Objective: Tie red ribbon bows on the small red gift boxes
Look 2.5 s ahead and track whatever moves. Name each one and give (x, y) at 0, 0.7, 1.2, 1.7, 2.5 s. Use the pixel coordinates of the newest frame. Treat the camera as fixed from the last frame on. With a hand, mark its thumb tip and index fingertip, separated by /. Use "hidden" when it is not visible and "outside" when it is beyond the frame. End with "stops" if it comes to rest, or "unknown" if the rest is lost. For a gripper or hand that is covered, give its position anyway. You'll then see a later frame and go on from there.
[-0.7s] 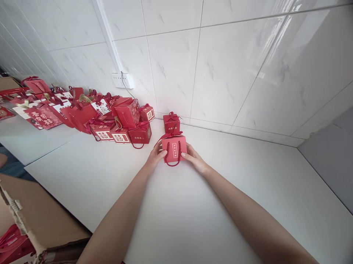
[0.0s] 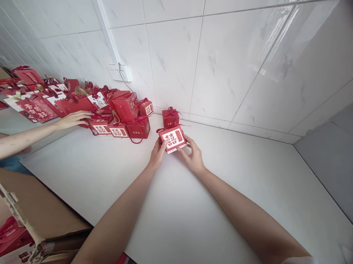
red gift box with white double-happiness label: (173, 139) (170, 142) (172, 139) (171, 137) (168, 158)
left hand: (166, 140)/(166, 136) (160, 142)/(162, 136) (173, 151)/(174, 143) (157, 139)/(179, 141) (152, 145)/(154, 135)
right hand: (179, 148)/(184, 135) (177, 152)/(181, 135) (175, 156)/(186, 135) (175, 158)/(187, 135) (200, 139)/(191, 151)

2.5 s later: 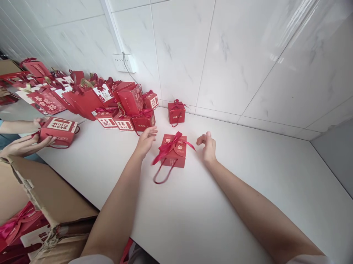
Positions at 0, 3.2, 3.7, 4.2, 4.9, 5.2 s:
red gift box with round gold emblem and ribbon bow: (176, 113) (176, 113) (176, 113) (173, 112) (161, 160) (163, 167)
right hand: (207, 132)/(197, 144) (192, 141)/(192, 141) (183, 137)/(184, 135) (168, 111)/(181, 101) (181, 150)/(180, 142) (179, 155)/(177, 149)

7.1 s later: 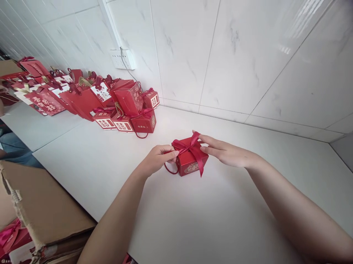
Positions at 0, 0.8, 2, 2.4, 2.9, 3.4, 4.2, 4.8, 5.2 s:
red gift box with round gold emblem and ribbon bow: (190, 155) (190, 157) (184, 171) (184, 171) (187, 170) (182, 165) (187, 167) (201, 179) (205, 180)
left hand: (180, 152)/(175, 161) (181, 161)/(181, 170) (183, 156)/(181, 157) (185, 161)/(183, 164) (187, 162)/(184, 165) (184, 157)/(181, 159) (186, 160)/(183, 162) (202, 178)/(196, 169) (203, 174)/(200, 174)
right hand: (201, 147)/(191, 135) (203, 166)/(187, 151) (199, 177)/(186, 163) (198, 175)/(193, 169) (203, 168)/(191, 158) (208, 171)/(189, 157) (219, 174)/(198, 153) (209, 164)/(212, 170) (214, 169)/(220, 177)

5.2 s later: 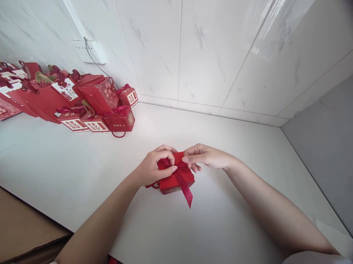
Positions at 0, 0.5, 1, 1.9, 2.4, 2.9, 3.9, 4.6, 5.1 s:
left hand: (175, 167)/(173, 168) (167, 160)/(169, 157) (162, 165)/(164, 165) (175, 165)/(169, 166) (170, 154)/(171, 165) (173, 160)/(162, 171) (170, 163)/(156, 171) (167, 167)/(167, 155) (164, 179)/(160, 193)
right hand: (183, 162)/(190, 169) (189, 152)/(185, 153) (188, 193)/(189, 202) (194, 174)/(199, 183) (196, 153)/(195, 161) (184, 157)/(191, 167) (187, 164)/(189, 172) (186, 156)/(182, 168) (186, 159)/(189, 168)

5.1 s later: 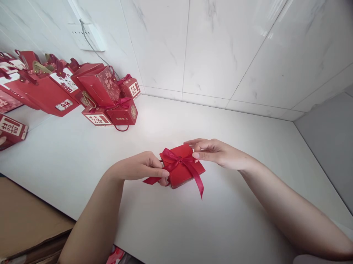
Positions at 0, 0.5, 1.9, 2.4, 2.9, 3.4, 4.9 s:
red gift box with round gold emblem and ribbon bow: (182, 166) (183, 167) (185, 164) (172, 162) (176, 141) (176, 128) (177, 129)
left hand: (171, 175)/(166, 188) (169, 175)/(167, 186) (161, 154)/(165, 150) (164, 184)/(158, 129) (168, 140)/(172, 133) (165, 126)/(169, 125) (169, 136)/(172, 127)
right hand: (194, 154)/(197, 163) (194, 154)/(200, 161) (209, 164)/(196, 138) (190, 182)/(185, 133) (187, 148)/(186, 130) (186, 130)/(186, 122) (190, 133)/(188, 122)

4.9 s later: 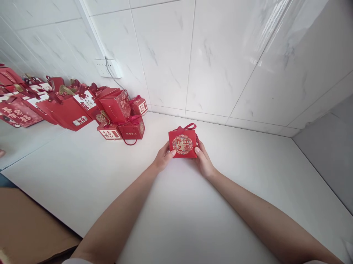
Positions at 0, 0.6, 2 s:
red gift box with round gold emblem and ribbon bow: (183, 144) (176, 135) (189, 142)
left hand: (176, 150)/(179, 141) (166, 140)/(176, 132) (170, 144)/(178, 136)
right hand: (195, 147)/(193, 137) (185, 159)/(190, 137) (195, 146)/(192, 136)

